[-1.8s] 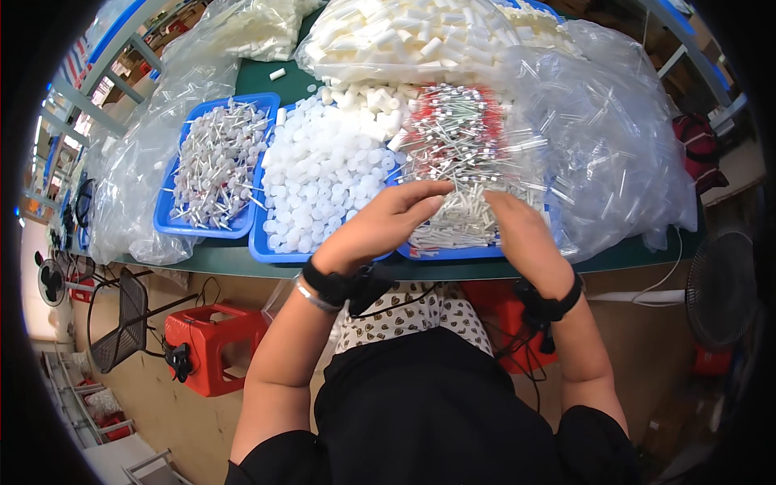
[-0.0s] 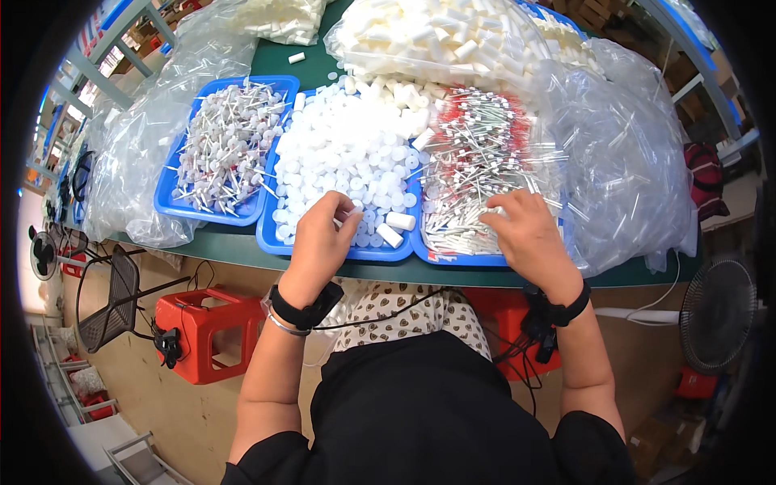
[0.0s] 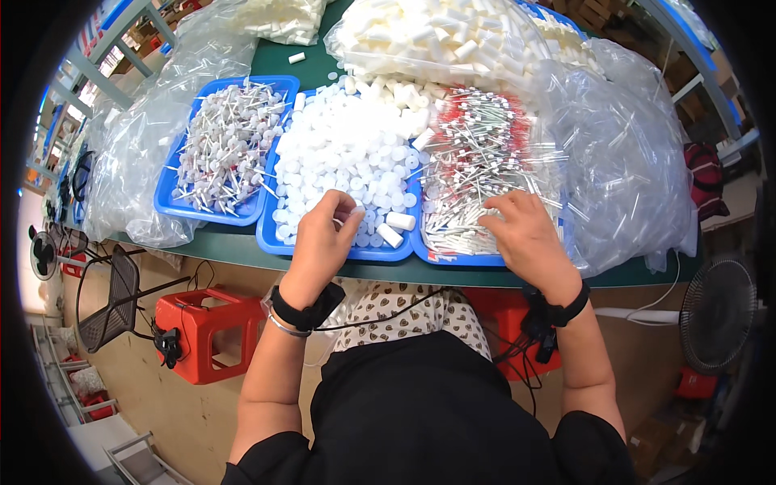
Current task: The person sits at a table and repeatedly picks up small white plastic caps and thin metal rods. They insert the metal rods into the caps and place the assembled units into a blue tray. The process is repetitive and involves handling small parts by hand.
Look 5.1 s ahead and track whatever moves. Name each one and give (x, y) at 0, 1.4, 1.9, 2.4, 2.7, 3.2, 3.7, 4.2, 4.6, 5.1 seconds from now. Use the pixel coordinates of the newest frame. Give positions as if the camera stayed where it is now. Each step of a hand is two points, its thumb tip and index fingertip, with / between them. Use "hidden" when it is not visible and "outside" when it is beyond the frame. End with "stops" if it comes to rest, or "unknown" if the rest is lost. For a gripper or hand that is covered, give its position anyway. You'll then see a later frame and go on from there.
translucent white plastic cap: hidden (425, 233) (454, 240) (453, 237) (453, 238) (456, 239) (452, 241) (432, 232) (428, 227) (423, 224)
thin metal rod with white tip: hidden (490, 213) (501, 213) (493, 217) (483, 235) (469, 242) (457, 247) (450, 249) (442, 232) (444, 230)
thin white plastic sleeve: hidden hidden hidden hidden hidden hidden hidden hidden (498, 226) (475, 238)
left hand: (358, 215)/(354, 209) (414, 234)/(423, 226) (441, 233)/(458, 230) (439, 231)/(459, 227) (439, 234)/(456, 229) (445, 238)/(454, 231) (441, 242)/(458, 241) (423, 233)/(435, 229) (420, 228)/(433, 223) (414, 225)/(426, 219)
right hand: (506, 225)/(492, 218) (488, 218)/(488, 213) (491, 222)/(486, 212) (481, 227)/(477, 215) (467, 241)/(465, 227) (472, 242)/(472, 240) (459, 246)/(461, 247) (486, 218)/(493, 217) (489, 224)/(492, 220) (478, 244)/(481, 239)

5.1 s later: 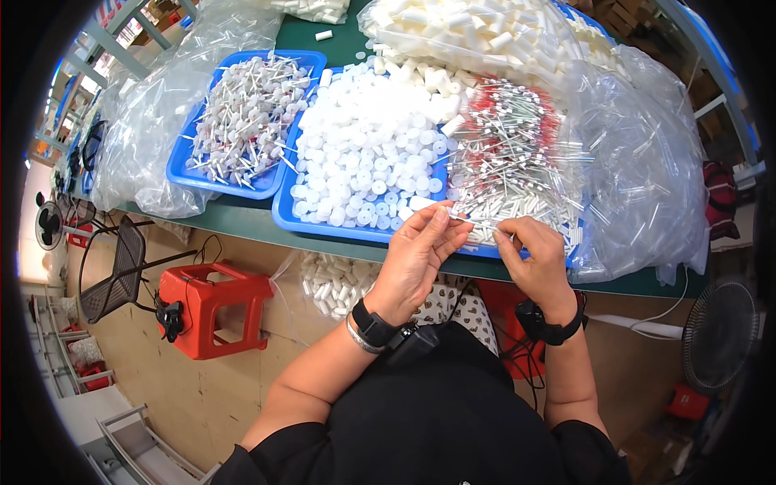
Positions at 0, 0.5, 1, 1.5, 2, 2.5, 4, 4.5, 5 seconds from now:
translucent white plastic cap: (447, 211) (445, 212) (466, 228) hidden hidden hidden hidden hidden hidden
translucent white plastic cap: hidden hidden hidden hidden hidden hidden (472, 225) (474, 227) (453, 216)
left hand: (439, 212)/(451, 206) (437, 212)/(447, 207) (459, 231)/(469, 222) (308, 118)/(315, 108) (397, 216)/(406, 203) (397, 198)/(397, 190) (463, 226)/(473, 217) (462, 230)/(478, 226) (442, 215)/(457, 213)
right hand: (500, 236)/(505, 232) (498, 236)/(503, 232) (485, 232)/(476, 242) (508, 221)/(508, 214) (502, 219)/(500, 219) (513, 211)/(514, 213) (496, 239)/(494, 234) (484, 239)/(483, 237) (493, 212)/(497, 210)

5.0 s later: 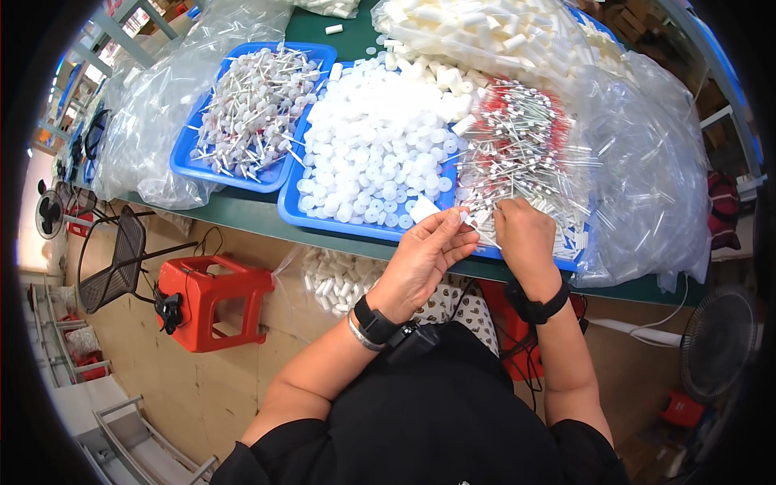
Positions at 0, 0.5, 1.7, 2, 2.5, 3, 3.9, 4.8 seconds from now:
left hand: (451, 215)/(466, 213) (449, 211)/(461, 208) (450, 211)/(462, 205) (467, 227)/(475, 216) (347, 155)/(347, 140) (394, 197)/(403, 186) (445, 213)/(459, 210) (454, 217)/(464, 213)
right hand: (501, 213)/(505, 212) (499, 214)/(501, 210) (500, 230)/(505, 226) (494, 229)/(483, 243) (497, 213)/(493, 206) (508, 214)/(515, 209) (498, 238)/(502, 235) (508, 237)/(508, 233)

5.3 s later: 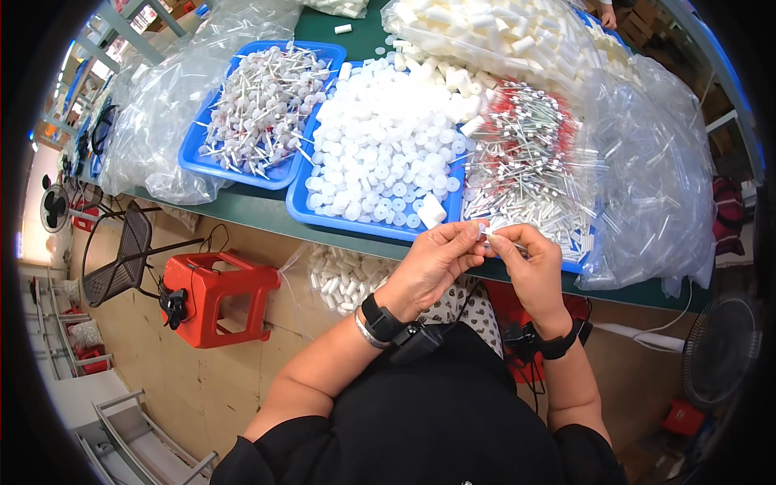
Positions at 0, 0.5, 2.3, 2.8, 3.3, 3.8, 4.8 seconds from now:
translucent white plastic cap: (483, 229) (448, 205) (441, 200) (466, 217) hidden hidden hidden
thin metal rod with white tip: (492, 236) (464, 216) (459, 212) (475, 224) hidden hidden hidden
left hand: (469, 229)/(485, 226) (441, 205)/(454, 199) (434, 199)/(442, 193) (460, 217)/(466, 205) (354, 145)/(359, 128) (396, 185)/(401, 171) (455, 210)/(467, 197)
right hand: (492, 240)/(495, 239) (507, 224)/(505, 218) (493, 227)/(493, 216) (487, 228)/(482, 226) (517, 184)/(509, 170) (507, 179)/(510, 171) (507, 228)/(511, 223)

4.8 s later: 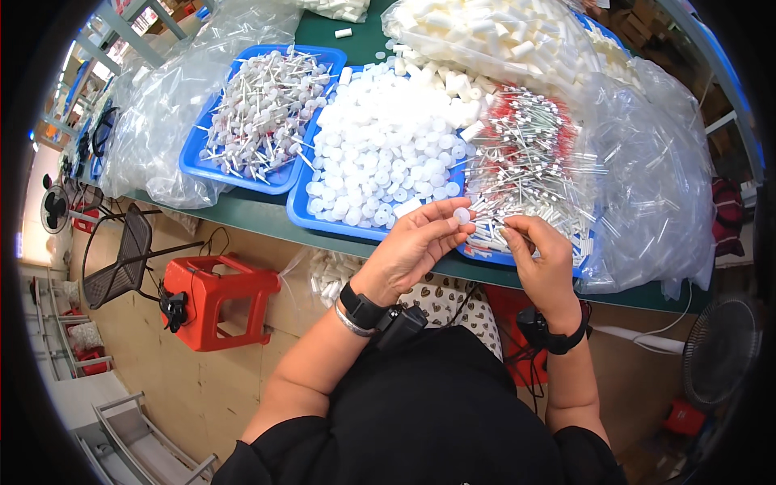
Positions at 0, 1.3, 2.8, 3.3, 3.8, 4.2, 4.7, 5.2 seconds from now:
translucent white plastic cap: (462, 216) (484, 234) (451, 208) (449, 206) (452, 212) (472, 221) (427, 189) (457, 218)
thin metal rod with white tip: (496, 223) (489, 239) (472, 217) (470, 216) (474, 223) (480, 229) (441, 200) (464, 229)
thin white plastic sleeve: hidden hidden (519, 220) (513, 225) (500, 232) (489, 235) (454, 208) (471, 236)
left hand: (455, 215)/(467, 202) (471, 232)/(485, 235) (443, 206)/(456, 204) (441, 205)/(453, 203) (443, 209)/(456, 207) (466, 226)/(474, 214) (421, 193)/(429, 181) (451, 220)/(458, 207)
right hand: (507, 232)/(511, 227) (494, 239)/(496, 246) (519, 227)/(523, 211) (515, 230)/(518, 215) (506, 236)/(508, 227) (496, 227)/(489, 224) (519, 205)/(514, 195) (472, 241)/(471, 243)

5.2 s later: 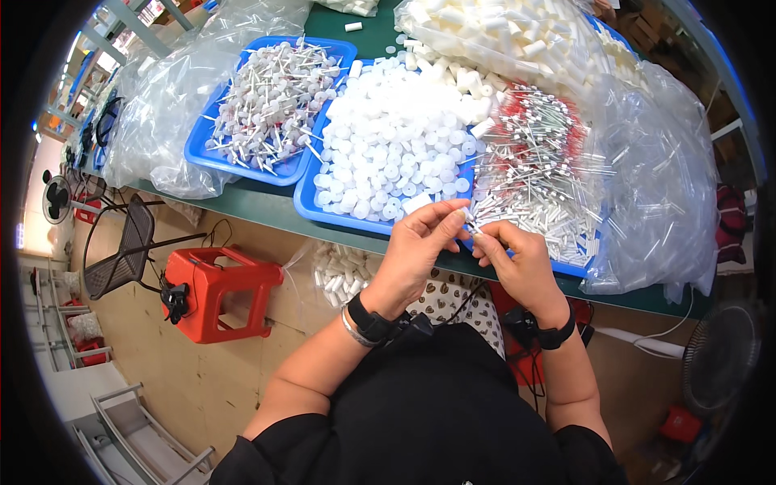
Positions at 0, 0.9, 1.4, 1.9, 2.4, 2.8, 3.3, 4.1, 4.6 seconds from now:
translucent white plastic cap: hidden hidden hidden (486, 222) (494, 234) (494, 236) (491, 235) (467, 196) (427, 198)
thin metal rod with white tip: hidden hidden hidden (535, 215) (524, 220) (517, 220) (529, 253) hidden hidden
left hand: (460, 216)/(466, 204) (424, 192)/(426, 178) (436, 190)/(436, 172) (474, 219)/(492, 220) (483, 228)/(499, 237) (483, 230)/(498, 239) (482, 228)/(492, 242) (451, 190)/(473, 195) (411, 195)/(437, 196)
right hand: (480, 238)/(479, 240) (521, 219)/(516, 216) (522, 225)/(515, 220) (518, 223)/(524, 224) (514, 225)/(517, 223) (504, 224)/(509, 221) (499, 237)/(501, 230) (521, 204)/(515, 192) (456, 315)/(449, 305)

